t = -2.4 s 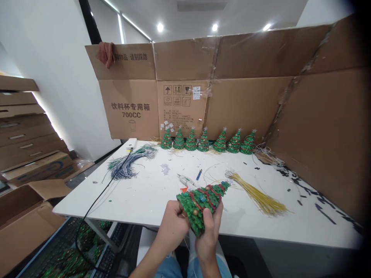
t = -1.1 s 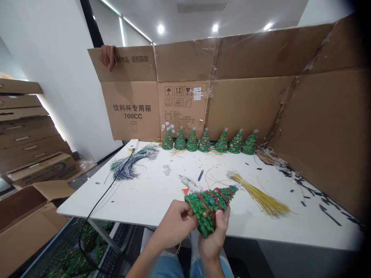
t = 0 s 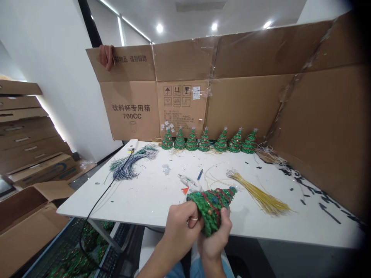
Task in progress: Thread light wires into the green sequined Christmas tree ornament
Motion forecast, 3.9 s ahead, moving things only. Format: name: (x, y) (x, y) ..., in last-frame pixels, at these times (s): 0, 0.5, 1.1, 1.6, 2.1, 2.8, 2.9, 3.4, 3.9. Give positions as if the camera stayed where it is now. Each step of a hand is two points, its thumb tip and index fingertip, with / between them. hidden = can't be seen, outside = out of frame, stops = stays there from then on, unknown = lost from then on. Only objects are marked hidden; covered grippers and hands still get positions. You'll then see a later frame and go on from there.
green sequined Christmas tree ornament: (211, 206) (212, 209) (217, 213) (214, 212) (210, 213) (208, 210) (209, 208) (209, 209) hidden
thin yellow and white light wires: (194, 220) (193, 224) (194, 230) (194, 229) (192, 231) (190, 229) stops
left hand: (197, 217)/(189, 224) (193, 216)/(186, 228) (194, 223)/(187, 238) (196, 216)/(193, 236) (195, 218)/(189, 239) (197, 216)/(191, 237) stops
right hand: (225, 208)/(220, 194) (224, 213)/(225, 197) (231, 220)/(230, 204) (227, 216)/(227, 200) (224, 216)/(222, 200) (219, 213)/(222, 197) stops

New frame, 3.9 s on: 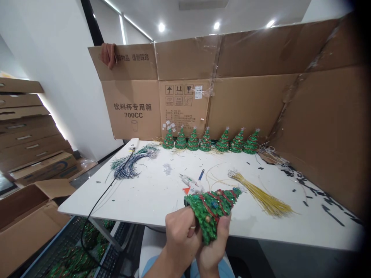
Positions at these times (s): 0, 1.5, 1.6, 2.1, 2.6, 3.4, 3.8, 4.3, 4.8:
green sequined Christmas tree ornament: hidden (213, 209) (212, 210) (211, 208) (212, 208) (215, 213) (219, 214) (216, 212) (207, 205)
left hand: (199, 215)/(191, 236) (201, 216)/(189, 235) (201, 216)/(190, 236) (200, 215)/(189, 235) (199, 214)/(188, 233) (201, 219)/(192, 239) (206, 220)/(191, 239) (206, 218)/(195, 235) (203, 217)/(201, 230)

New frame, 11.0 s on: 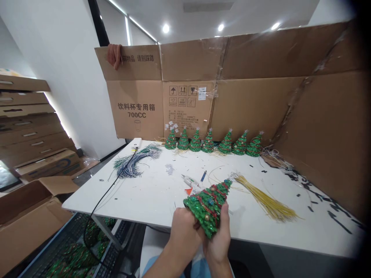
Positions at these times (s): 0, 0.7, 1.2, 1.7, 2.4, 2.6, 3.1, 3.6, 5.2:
green sequined Christmas tree ornament: (209, 205) (207, 205) (207, 204) (209, 205) (209, 205) (210, 205) (218, 206) (221, 207) (217, 209)
left hand: (202, 220)/(205, 229) (205, 218)/(207, 227) (205, 217)/(205, 226) (203, 219)/(204, 231) (204, 218)/(206, 228) (203, 219)/(205, 228) (205, 224)/(196, 231) (211, 242)/(206, 243) (206, 220)/(201, 237)
right hand: (225, 203)/(216, 189) (221, 203)/(221, 189) (220, 203)/(221, 189) (220, 203)/(221, 190) (222, 202)/(217, 190) (225, 204)/(215, 190) (236, 204)/(222, 191) (238, 201)/(219, 192) (236, 205)/(217, 198)

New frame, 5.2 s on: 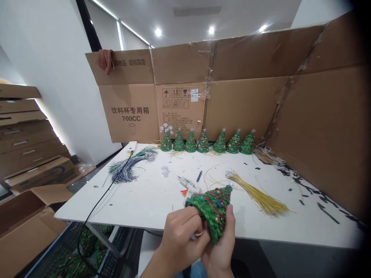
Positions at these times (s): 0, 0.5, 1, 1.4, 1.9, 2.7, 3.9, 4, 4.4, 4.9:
green sequined Christmas tree ornament: (211, 208) (206, 211) (204, 211) (202, 211) (201, 208) (200, 207) (202, 210) stops
thin yellow and white light wires: (198, 233) (188, 238) hidden hidden hidden (186, 235) (190, 237) (191, 235) (192, 237) (191, 232)
left hand: (201, 219)/(196, 237) (193, 221)/(189, 239) (199, 224)/(196, 236) (193, 223)/(191, 239) (193, 221)/(192, 236) (192, 220)/(191, 233) (196, 219)/(198, 234) (197, 219)/(199, 234) (197, 221)/(200, 236) (195, 218)/(195, 233)
right hand: (229, 203)/(211, 197) (224, 209)/(208, 195) unknown

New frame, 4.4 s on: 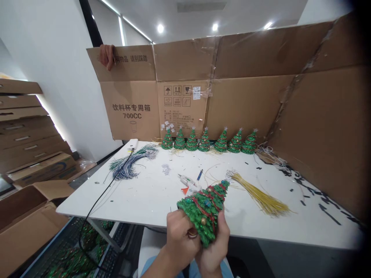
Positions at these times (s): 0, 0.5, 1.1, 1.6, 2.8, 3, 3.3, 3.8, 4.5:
thin yellow and white light wires: (192, 236) (192, 231) (190, 230) (191, 229) (190, 229) (191, 228) (191, 232) (191, 232) (192, 235)
left hand: (198, 219)/(200, 234) (195, 217)/(195, 232) (195, 219)/(195, 233) (194, 218)/(190, 231) (193, 220)/(188, 230) (193, 220)/(190, 230) (197, 220)/(194, 234) (197, 219)/(194, 233) (197, 220)/(195, 236)
right hand: (221, 212)/(215, 193) (218, 207)/(209, 191) (214, 205)/(215, 190) (214, 205)/(210, 192) unknown

